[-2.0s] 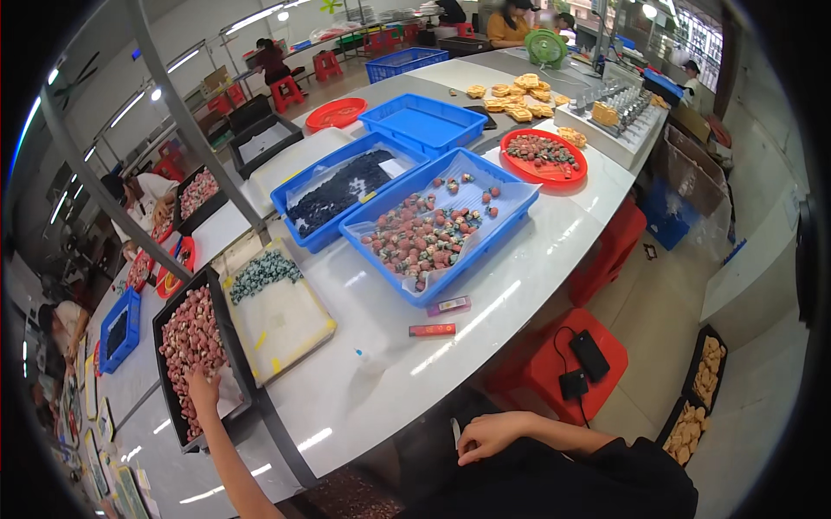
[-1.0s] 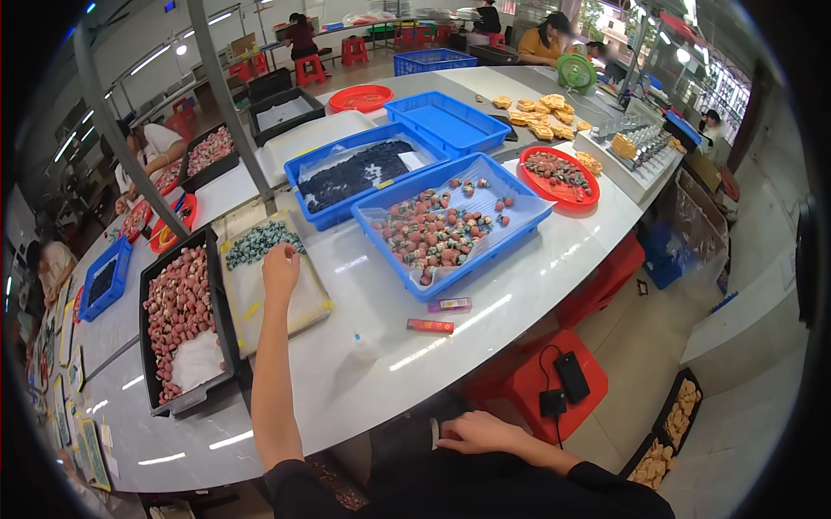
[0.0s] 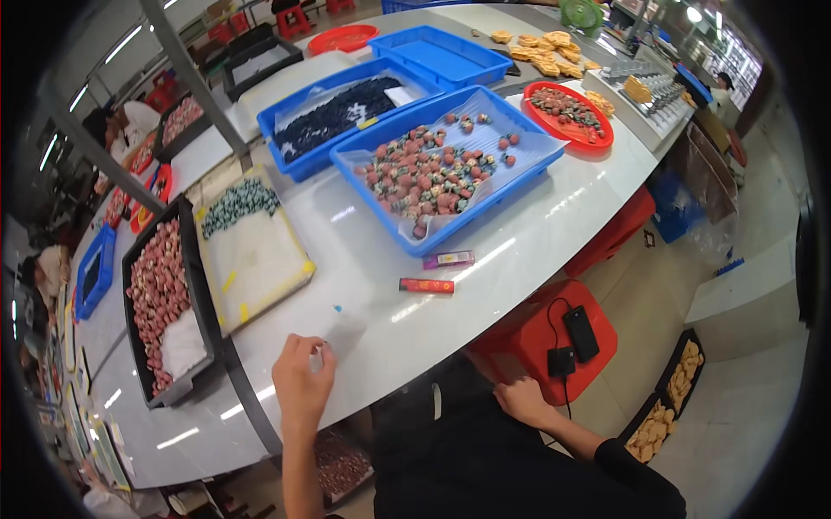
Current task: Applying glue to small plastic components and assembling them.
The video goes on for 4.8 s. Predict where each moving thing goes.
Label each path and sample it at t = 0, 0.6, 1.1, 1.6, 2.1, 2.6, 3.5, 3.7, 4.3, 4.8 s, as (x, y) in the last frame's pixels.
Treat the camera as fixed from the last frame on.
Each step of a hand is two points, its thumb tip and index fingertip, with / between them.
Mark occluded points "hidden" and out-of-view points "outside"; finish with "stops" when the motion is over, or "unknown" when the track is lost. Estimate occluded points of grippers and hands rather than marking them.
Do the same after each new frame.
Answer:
pink-haired figurine head: hidden hidden hidden hidden (324, 412) (332, 414) (355, 425) (358, 424) stops
white glue bottle with blue nozzle: (345, 324) (345, 324) (392, 337) (479, 364) (426, 407) (420, 414) (410, 401) (408, 407) stops
left hand: (321, 349)/(317, 345) (335, 410)/(324, 387) (339, 393)/(330, 375) (340, 391)/(328, 374) (314, 412)/(320, 400) (316, 419)/(324, 412) (342, 420)/(352, 406) (341, 419)/(357, 405) (355, 425)/(363, 400) (354, 425)/(363, 400)
right hand: (499, 396)/(500, 392) (354, 335)/(361, 290) (389, 354)/(389, 329) (474, 369)/(484, 338) (423, 422)/(420, 388) (415, 434)/(418, 394) (409, 421)/(407, 371) (406, 422)/(404, 374) (405, 424)/(401, 378) (402, 426)/(400, 382)

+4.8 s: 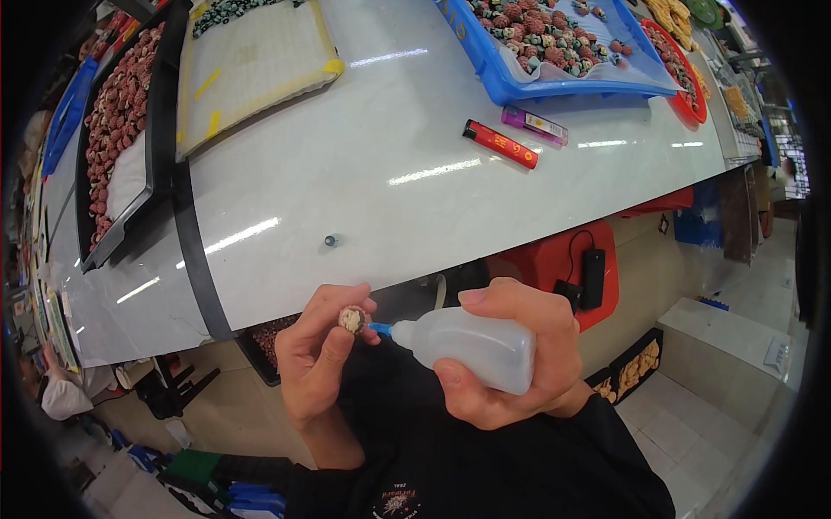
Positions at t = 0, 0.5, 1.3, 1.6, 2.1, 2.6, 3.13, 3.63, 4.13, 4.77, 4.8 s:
pink-haired figurine head: (352, 318) (310, 307) (293, 275) (294, 279) (344, 308) (366, 324) (373, 328) (403, 358) (415, 317) hidden hidden
small teal figurine body: (330, 240) (330, 240) (330, 240) (334, 248) (359, 318) (377, 332) (390, 344) (420, 378) (429, 336) hidden hidden
white glue bottle with blue nozzle: (470, 346) (488, 238) (358, 161) stops
left hand: (344, 332)/(363, 287) (301, 323)/(312, 271) (284, 285)/(292, 251) (285, 289)/(296, 254) (336, 320)/(346, 280) (369, 343)/(366, 295) (365, 342)/(372, 278) (398, 379)/(380, 273) (413, 333)/(411, 271) (142, 154)/(133, 138) (132, 138)/(118, 124)
right hand: (437, 360)/(478, 290) (470, 259)/(514, 205) (373, 259)/(366, 223) (357, 256)/(344, 232) (384, 312)/(367, 300) (400, 330)/(395, 327) (392, 348)/(400, 314) (415, 411)/(375, 348) (416, 357)/(395, 308) (555, 125)/(518, 88) (538, 157)/(504, 117)

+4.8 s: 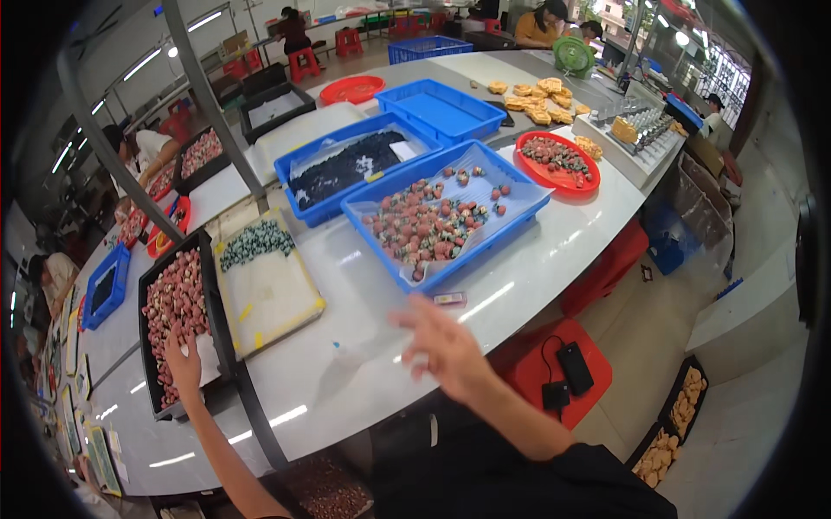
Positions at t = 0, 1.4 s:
left hand: (192, 336)/(178, 323) (240, 269)/(236, 257)
right hand: (419, 331)/(404, 315) (466, 388)/(469, 388)

